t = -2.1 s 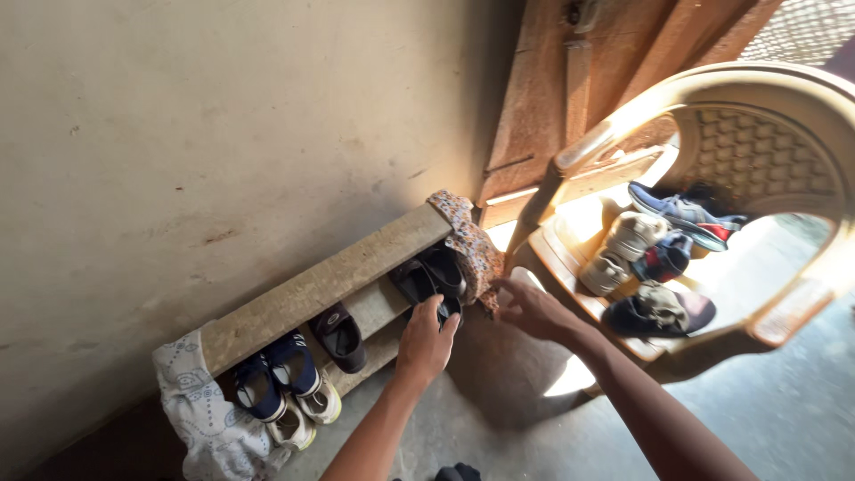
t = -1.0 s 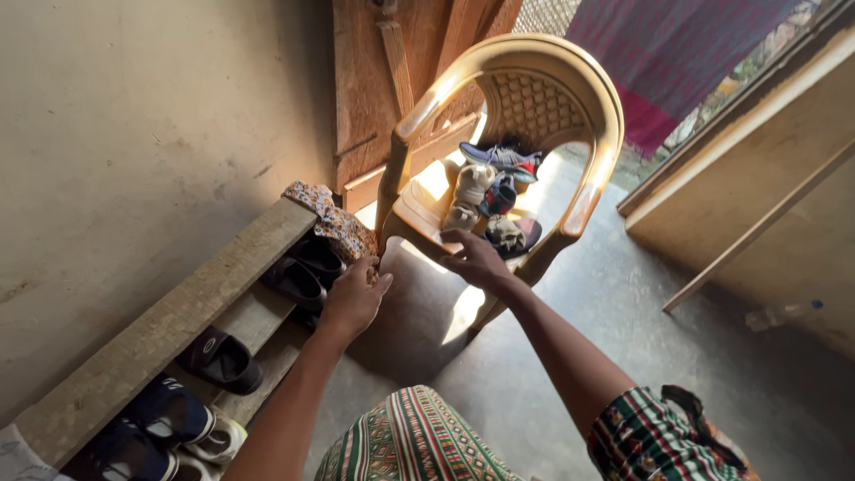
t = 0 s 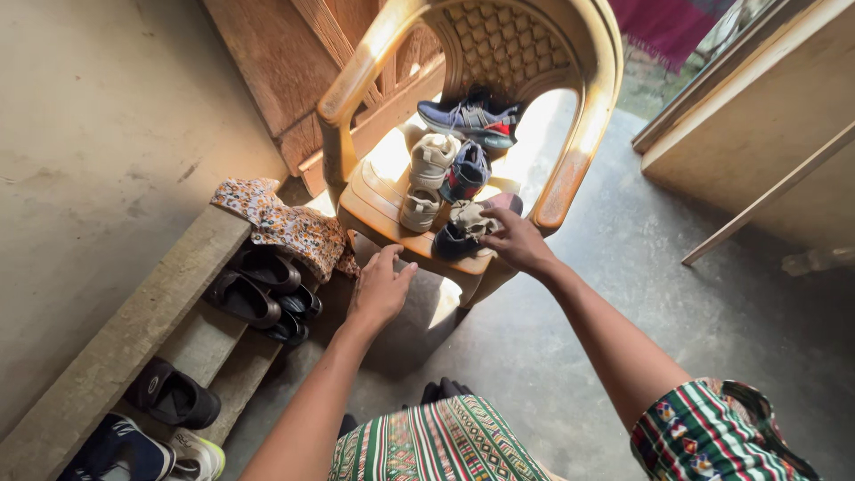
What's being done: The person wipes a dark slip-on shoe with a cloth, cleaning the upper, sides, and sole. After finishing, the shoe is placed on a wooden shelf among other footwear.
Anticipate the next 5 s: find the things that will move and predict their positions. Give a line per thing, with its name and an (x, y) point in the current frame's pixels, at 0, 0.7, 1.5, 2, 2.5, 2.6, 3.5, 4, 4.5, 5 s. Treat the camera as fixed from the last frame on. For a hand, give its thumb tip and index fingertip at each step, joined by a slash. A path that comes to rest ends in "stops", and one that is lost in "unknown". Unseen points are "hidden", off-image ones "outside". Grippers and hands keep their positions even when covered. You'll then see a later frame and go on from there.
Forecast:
dark slip-on shoe: (477, 227) (477, 227) (477, 227) (477, 227) (462, 187) (460, 185) (468, 134) (473, 134) (406, 106) (290, 118)
crumpled beige cloth: (473, 219) (473, 219) (473, 219) (465, 189) (475, 189) (476, 176) (503, 171) (504, 152) (439, 146) (303, 160)
left hand: (413, 265)/(398, 249) (436, 247)/(426, 236) (443, 249)/(443, 230) (447, 261)/(455, 245) (435, 241)/(443, 229) (431, 243)/(441, 233) (459, 169)/(458, 163) (460, 135)/(471, 135) (409, 114)/(369, 43) (329, 149)/(275, 66)
right hand: (480, 240)/(482, 215) (491, 231)/(488, 213) (461, 246)/(457, 229) (466, 241)/(476, 233) (476, 231)/(493, 233) (477, 222)/(495, 207) (500, 210)/(510, 192) (484, 185)/(472, 150) (445, 150)/(430, 108) (368, 144)/(342, 98)

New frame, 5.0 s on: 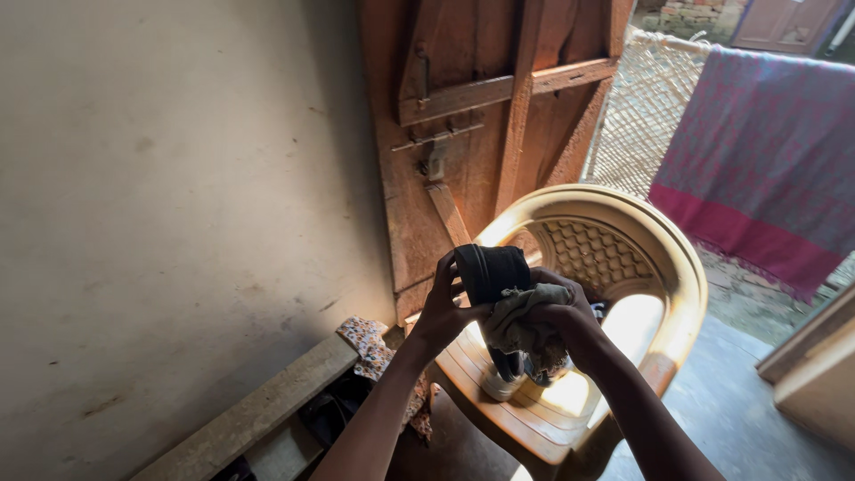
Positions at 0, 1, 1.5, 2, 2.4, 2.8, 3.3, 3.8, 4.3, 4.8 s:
dark slip-on shoe: (496, 294) (303, 349) (180, 368) (156, 372) (143, 361) (157, 374) (199, 361) (292, 287) (372, 244) (428, 224)
crumpled beige cloth: (526, 325) (300, 304) (210, 345) (163, 340) (160, 345) (157, 349) (222, 361) (334, 305) (408, 269) (487, 263)
left hand: (492, 314)/(467, 254) (295, 337)/(253, 295) (162, 361)/(115, 314) (155, 366)/(92, 315) (128, 352)/(58, 316) (140, 367)/(70, 338) (189, 357)/(131, 344) (285, 284)/(239, 268) (371, 239)/(333, 224) (434, 216)/(395, 209)
right hand: (529, 316)/(513, 282) (282, 328)/(263, 270) (191, 361)/(188, 299) (146, 354)/(126, 314) (146, 382)/(128, 338) (150, 389)/(119, 354) (211, 398)/(190, 344) (321, 330)/(313, 279) (402, 275)/(399, 250) (488, 254)/(488, 239)

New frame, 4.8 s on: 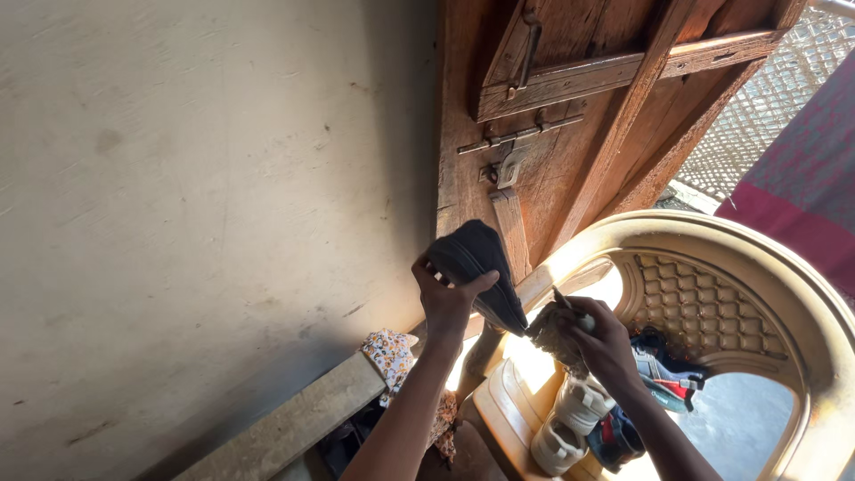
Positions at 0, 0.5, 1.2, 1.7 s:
dark slip-on shoe: (480, 273) (498, 269) (511, 249) (511, 250)
crumpled beige cloth: (560, 333) (575, 313) (555, 238) (529, 240)
left hand: (494, 275)/(434, 249) (519, 282)/(467, 257) (518, 274)/(491, 220) (511, 269)/(498, 224)
right hand: (564, 324)/(563, 299) (584, 303)/(585, 290) (566, 235)/(568, 214) (526, 246)/(523, 225)

